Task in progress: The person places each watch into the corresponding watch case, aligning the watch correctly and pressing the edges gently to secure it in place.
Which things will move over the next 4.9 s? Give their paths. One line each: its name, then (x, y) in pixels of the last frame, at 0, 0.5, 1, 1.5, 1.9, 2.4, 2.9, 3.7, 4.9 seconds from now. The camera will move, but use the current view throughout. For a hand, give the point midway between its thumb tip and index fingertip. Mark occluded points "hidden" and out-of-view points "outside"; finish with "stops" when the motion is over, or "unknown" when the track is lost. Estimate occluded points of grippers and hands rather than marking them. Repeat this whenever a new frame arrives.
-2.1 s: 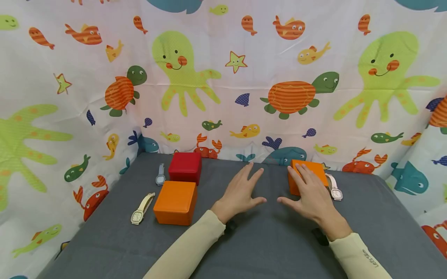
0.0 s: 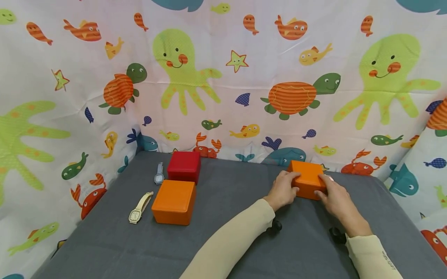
orange watch case: (307, 180) (307, 178) (306, 178) (302, 180) (296, 182) (287, 183) (280, 184) (266, 183) (259, 183)
left hand: (301, 180) (300, 178) (298, 179) (294, 180) (288, 182) (280, 184) (272, 185) (259, 185) (248, 188)
right hand: (317, 183) (316, 182) (315, 183) (310, 184) (304, 184) (296, 187) (287, 187) (274, 187) (269, 184)

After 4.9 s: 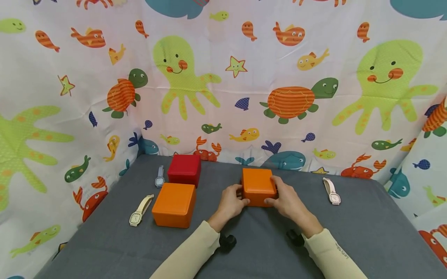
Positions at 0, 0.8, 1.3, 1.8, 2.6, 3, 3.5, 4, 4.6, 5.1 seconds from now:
right hand: (269, 187) (266, 186) (262, 193) (264, 193) (266, 183) (265, 173) (265, 166) (266, 157) (265, 153) (265, 153)

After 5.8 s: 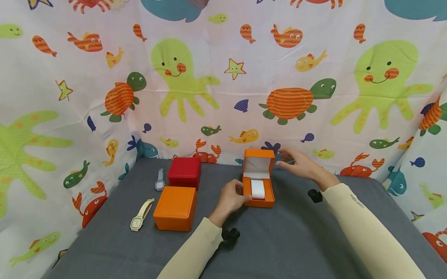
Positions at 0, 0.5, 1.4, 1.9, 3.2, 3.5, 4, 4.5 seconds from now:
pale pink watch: (334, 195) (334, 195) (334, 188) (335, 193) (332, 193) (329, 194) (326, 193) (313, 184)
white watch cushion: (258, 189) (258, 189) (258, 189) (259, 188) (259, 187) (259, 186) (259, 184) (261, 180)
left hand: (249, 191) (255, 184) (261, 186) (261, 188) (261, 187) (262, 187) (261, 183) (262, 180)
right hand: (278, 157) (296, 171) (324, 188) (332, 193) (328, 194) (326, 193) (324, 191) (310, 186)

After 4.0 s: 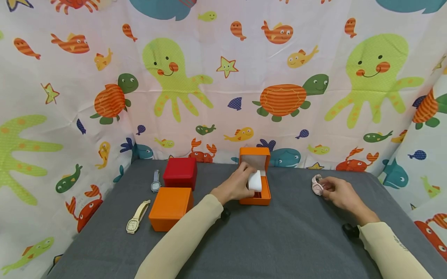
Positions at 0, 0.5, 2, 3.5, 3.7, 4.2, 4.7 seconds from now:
pale pink watch: (318, 188) (303, 182) (263, 188) (258, 185) stops
right hand: (320, 187) (306, 183) (268, 187) (261, 186) stops

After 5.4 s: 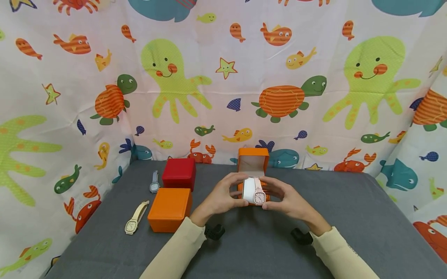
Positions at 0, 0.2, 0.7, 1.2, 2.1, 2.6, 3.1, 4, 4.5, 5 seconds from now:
pale pink watch: (260, 198) (260, 198) (260, 199) (260, 196) (257, 197) (257, 193) (257, 194) (258, 189) (258, 189) (256, 187)

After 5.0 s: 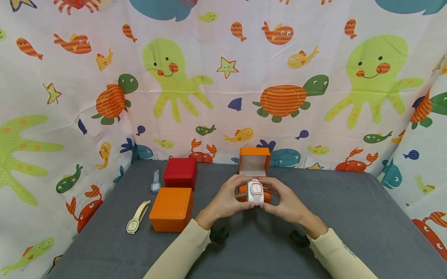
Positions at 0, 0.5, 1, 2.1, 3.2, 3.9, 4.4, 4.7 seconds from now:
orange watch case: (254, 175) (254, 175) (254, 175) (254, 175) (253, 178) (253, 179) (253, 183) (253, 185)
left hand: (255, 190) (255, 186) (254, 185) (254, 185) (246, 189) stops
right hand: (260, 191) (258, 186) (258, 185) (257, 186) (261, 152) (261, 158) (261, 168) (261, 180)

